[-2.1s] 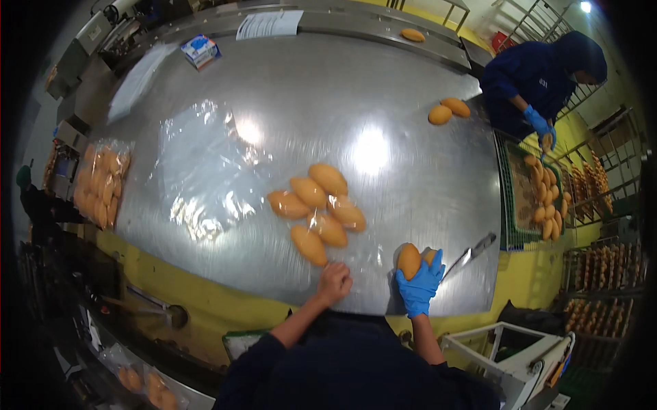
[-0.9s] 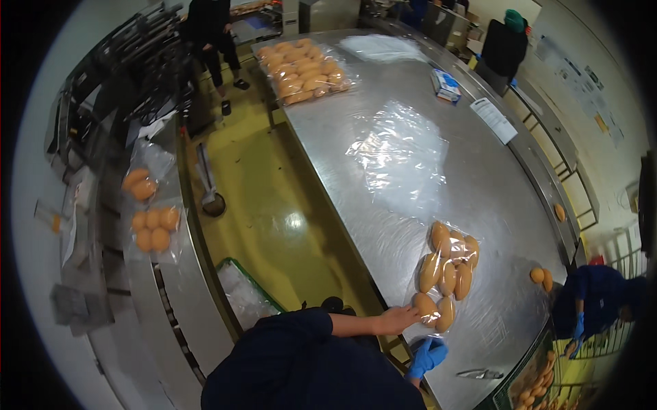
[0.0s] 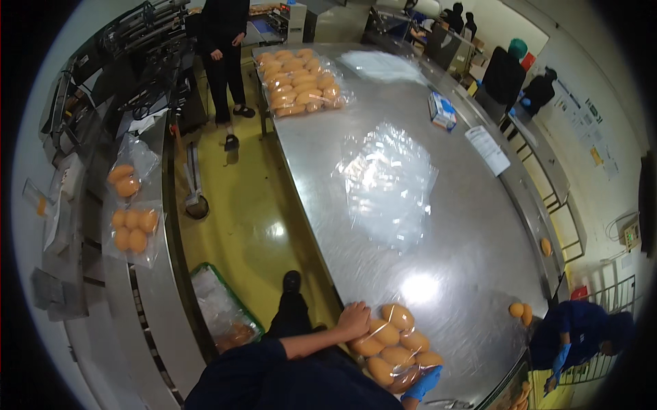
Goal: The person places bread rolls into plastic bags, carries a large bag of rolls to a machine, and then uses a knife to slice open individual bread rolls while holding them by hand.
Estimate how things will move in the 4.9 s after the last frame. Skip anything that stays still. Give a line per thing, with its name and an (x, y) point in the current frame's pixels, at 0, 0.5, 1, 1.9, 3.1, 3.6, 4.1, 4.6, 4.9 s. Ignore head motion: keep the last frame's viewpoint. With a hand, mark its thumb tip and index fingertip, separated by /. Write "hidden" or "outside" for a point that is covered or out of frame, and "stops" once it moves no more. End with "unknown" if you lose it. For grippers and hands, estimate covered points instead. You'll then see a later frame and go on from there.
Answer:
clear plastic bag of bread rolls: (395, 348) (330, 227) (256, 154) (288, 58) (290, 67) hidden hidden hidden hidden
left hand: (369, 316)/(364, 314) (280, 214)/(280, 216) (209, 167)/(211, 169) (256, 63)/(256, 66) (219, 136)/(218, 143) (161, 189)/(173, 187) (297, 292)/(294, 280) (244, 344)/(250, 363) (272, 393)/(289, 403)
right hand: (437, 365)/(430, 362) (390, 232)/(386, 231) (307, 128)/(304, 129) (326, 46)/(325, 49) (296, 55)/(300, 51) (172, 159)/(170, 176) (243, 245)/(248, 252) (270, 409)/(288, 405) outside

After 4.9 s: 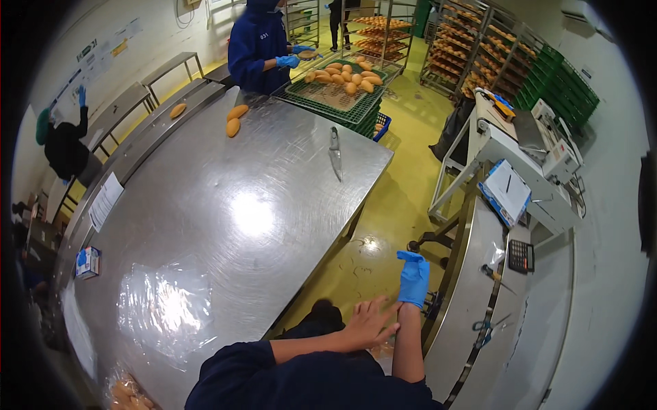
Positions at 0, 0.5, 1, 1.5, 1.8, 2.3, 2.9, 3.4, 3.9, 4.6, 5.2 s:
left hand: (397, 327)/(398, 307) (387, 190)/(396, 207) (329, 163)/(315, 154) (328, 188)/(316, 193) (349, 233)/(342, 227) (318, 163)/(300, 146) (308, 198)/(300, 194) (302, 204)/(291, 193) (302, 220)/(273, 218) (321, 187)/(281, 177) (332, 171)/(311, 151)
right hand: (418, 259)/(407, 254) (384, 174)/(375, 174) (311, 147)/(300, 142) (323, 175)/(305, 173) (392, 173)/(376, 189) (351, 157)/(340, 152) (346, 185)/(340, 183) (341, 190)/(336, 187) (356, 205)/(346, 205) (342, 182)/(333, 176) (329, 169)/(331, 177)

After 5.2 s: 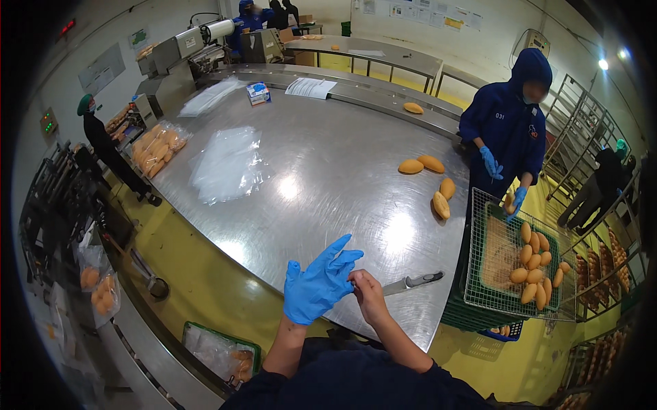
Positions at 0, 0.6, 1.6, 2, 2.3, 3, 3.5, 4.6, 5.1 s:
black-handled kitchen knife: (408, 283) (408, 283) (408, 283) (408, 283) (408, 283) (408, 283) (396, 286) (512, 344) (515, 338)
left hand: (290, 260)/(347, 244) (296, 273)/(350, 246) (334, 299)/(348, 282) (354, 290)/(367, 273) (321, 265)/(342, 242) (321, 266)/(322, 244) (305, 263)/(313, 253) (469, 253)/(442, 234) (504, 225)/(486, 209)
right hand: (353, 276)/(347, 281) (358, 277)/(355, 279) (336, 305)/(336, 295) (353, 294)/(357, 291) (326, 320)/(334, 312) (316, 333)/(318, 330) (418, 283)/(418, 268) (514, 346)/(508, 353) (517, 340)/(511, 342)

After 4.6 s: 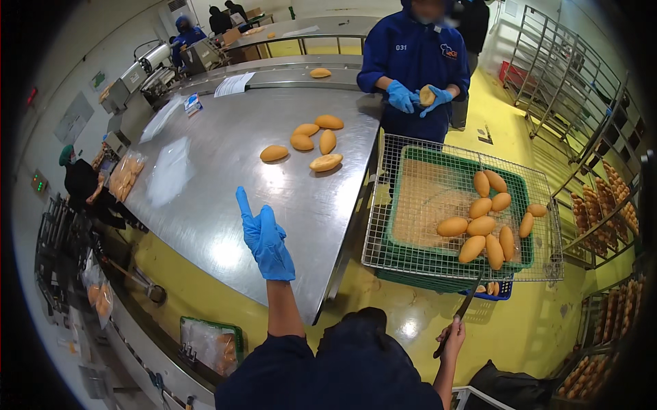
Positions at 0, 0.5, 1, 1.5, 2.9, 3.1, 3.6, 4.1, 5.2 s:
black-handled kitchen knife: (459, 315) (473, 300) (538, 290) (546, 277) (459, 230) (455, 251) (483, 217) (508, 257) (476, 270)
oval bread roll: (472, 249) (472, 249) (472, 249) (473, 248) (408, 180) (435, 202) (468, 216) (346, 201) (295, 169)
oval bread roll: (452, 227) (452, 227) (452, 227) (452, 227) (452, 227) (452, 227) (452, 227) (452, 227) (457, 241)
left hand: (270, 209)/(242, 195) (347, 169)/(320, 156) (461, 191)/(444, 173) (476, 243)/(471, 233) (388, 161)/(397, 150) (416, 185)/(426, 179) (448, 206)/(459, 204) (365, 195)/(355, 185) (461, 216)/(469, 217)
right hand: (457, 318)/(451, 326) (468, 309)/(462, 311) (529, 301)/(524, 297) (540, 280)/(533, 282) (451, 241)/(448, 242) (444, 261)/(454, 258) (471, 241)/(486, 246) (506, 261)/(503, 270) (473, 268)/(486, 273)

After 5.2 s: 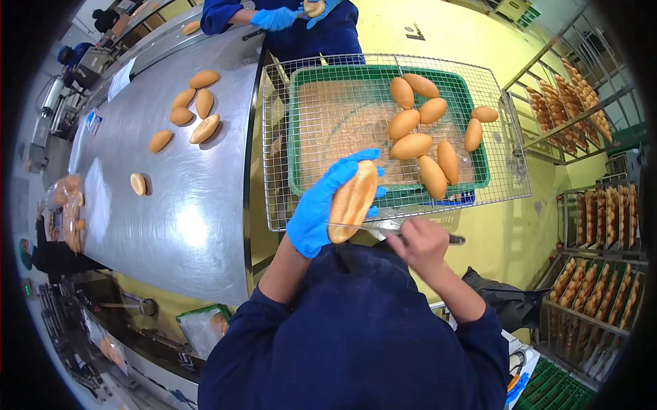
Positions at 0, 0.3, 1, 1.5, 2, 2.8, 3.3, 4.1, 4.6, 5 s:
black-handled kitchen knife: (395, 230) (412, 234) (428, 195) (408, 215) (405, 217) (406, 234) (405, 259) (439, 249) (432, 231) (405, 217)
oval bread roll: (353, 202) (356, 193) (365, 202) (361, 202) (360, 205) (366, 214) (363, 212) (364, 217) (347, 195) (348, 187)
left hand: (351, 164)/(373, 156) (354, 158)/(374, 152) (363, 165)/(382, 158) (358, 166)/(378, 154) (358, 171)/(376, 155) (364, 179)/(383, 164) (359, 175)/(385, 166) (359, 182)/(382, 171) (325, 161)/(357, 153) (312, 167)/(336, 148)
right hand: (400, 214)/(418, 219) (400, 221)/(418, 227) (428, 208)/(439, 221) (411, 223)/(423, 235) (408, 226)/(420, 240) (407, 243)/(406, 261) (405, 263)/(424, 264) (422, 259)/(442, 263) (426, 236)/(439, 243) (399, 229)/(391, 230)

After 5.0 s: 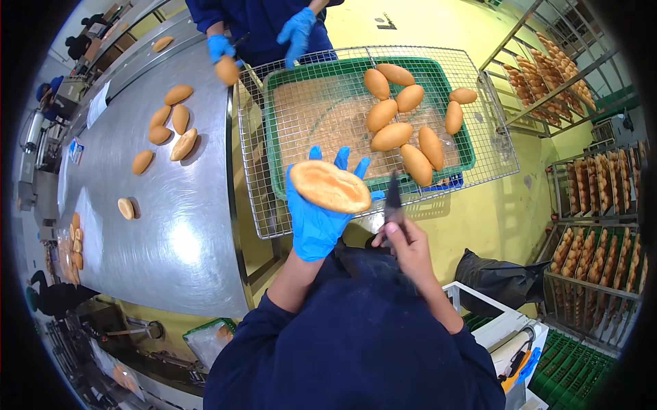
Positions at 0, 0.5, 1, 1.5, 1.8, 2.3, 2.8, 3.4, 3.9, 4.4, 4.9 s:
black-handled kitchen knife: (393, 210) (403, 196) (396, 242) (403, 232) (396, 239) (403, 226) (398, 248) (412, 227) (404, 240) (394, 246) (410, 228)
oval bread roll: (331, 187) (355, 221) (356, 223) (360, 229) (360, 231) (362, 232) (360, 235) (355, 236) (354, 232) (351, 229) (344, 231)
left hand: (292, 171)/(314, 148) (347, 203)/(369, 184) (348, 197)/(369, 186) (354, 203)/(369, 184) (357, 205)/(372, 185) (354, 208)/(370, 187) (352, 208)/(372, 190) (349, 206)/(371, 195) (347, 202)/(368, 191) (343, 198)/(365, 185) (338, 198)/(362, 184)
right hand: (388, 223)/(380, 224) (396, 205)/(395, 205) (385, 241)/(398, 244) (395, 223)/(410, 234) (395, 230)/(412, 242) (398, 229)/(414, 239) (390, 250)/(409, 258) (406, 239)/(424, 246) (402, 242)/(423, 250) (399, 245)/(417, 250) (408, 240)/(428, 248)

